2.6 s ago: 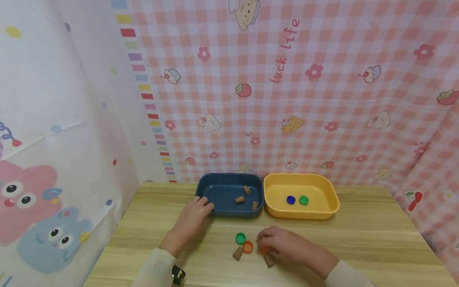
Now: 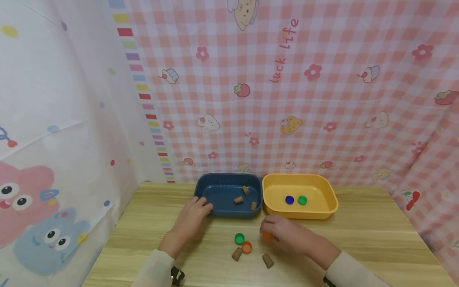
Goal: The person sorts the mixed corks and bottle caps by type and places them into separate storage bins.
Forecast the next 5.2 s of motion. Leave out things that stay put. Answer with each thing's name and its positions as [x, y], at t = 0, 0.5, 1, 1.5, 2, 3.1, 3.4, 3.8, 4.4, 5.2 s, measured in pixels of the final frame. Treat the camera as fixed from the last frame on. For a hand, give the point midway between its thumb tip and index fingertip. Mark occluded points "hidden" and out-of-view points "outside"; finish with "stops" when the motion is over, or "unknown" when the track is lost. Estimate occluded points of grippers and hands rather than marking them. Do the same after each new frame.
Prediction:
orange bottle cap: [267, 235] [269, 222] [274, 206] [278, 197] [279, 193] [279, 192] [280, 192] [279, 192] [279, 202] [279, 202]
right hand: [263, 233] [265, 222] [269, 205] [273, 198] [273, 194] [273, 193] [273, 193] [273, 192] [273, 193] [275, 196]

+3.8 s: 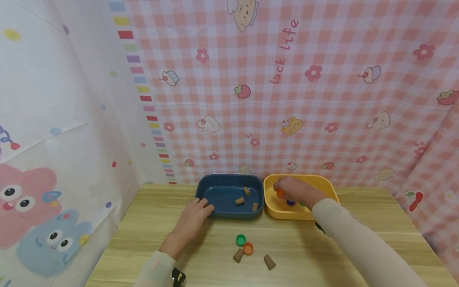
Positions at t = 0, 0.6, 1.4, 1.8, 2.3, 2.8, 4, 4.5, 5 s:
orange bottle cap: [280, 193] [280, 203] stops
right hand: [274, 193] [275, 194] [276, 197] [278, 206] [273, 226] [262, 247] [260, 262] stops

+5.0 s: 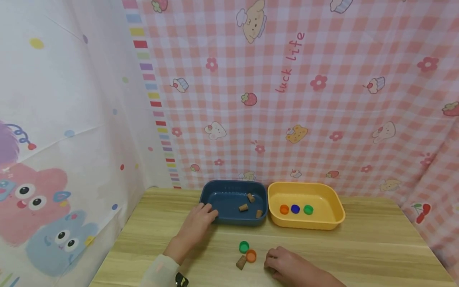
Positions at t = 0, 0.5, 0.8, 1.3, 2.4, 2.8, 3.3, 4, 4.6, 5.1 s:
brown tapered cork: [272, 271] [272, 271] [273, 267] [273, 253] [264, 218] [263, 208] [261, 200] [257, 198] [255, 197] [253, 199]
right hand: [265, 268] [265, 268] [264, 264] [268, 248] [258, 217] [258, 208] [255, 201] [251, 200] stops

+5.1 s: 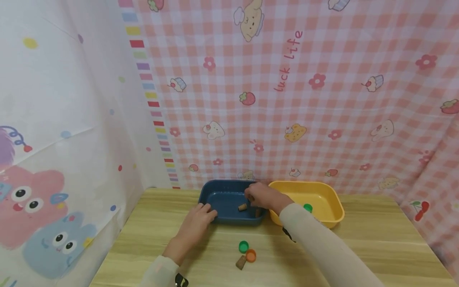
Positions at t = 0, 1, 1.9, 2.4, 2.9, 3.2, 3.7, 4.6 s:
right hand: [247, 199] [247, 200] [249, 204] [249, 212] [252, 225] [254, 235] [250, 245] [245, 254]

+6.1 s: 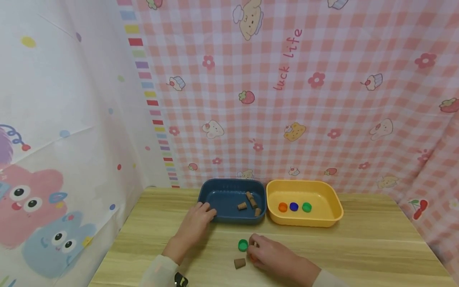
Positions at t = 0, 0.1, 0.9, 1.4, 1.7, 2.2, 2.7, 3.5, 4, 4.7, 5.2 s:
orange bottle cap: [253, 257] [254, 258] [256, 257] [260, 252] [263, 246] [270, 236] [276, 225] [289, 208] [293, 204] [299, 198] [300, 202]
right hand: [248, 254] [249, 253] [251, 253] [254, 248] [258, 243] [264, 235] [270, 226] [283, 208] [287, 204] [292, 201] [294, 204]

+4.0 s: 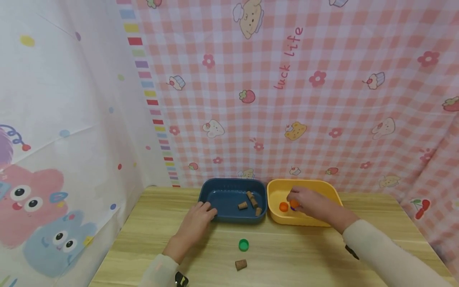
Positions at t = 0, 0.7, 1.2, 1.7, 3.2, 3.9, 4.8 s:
orange bottle cap: [294, 203] [300, 198] [301, 202] [302, 203] [304, 214] stops
right hand: [287, 204] [293, 201] [295, 203] [295, 206] [289, 204] [286, 209] [267, 231]

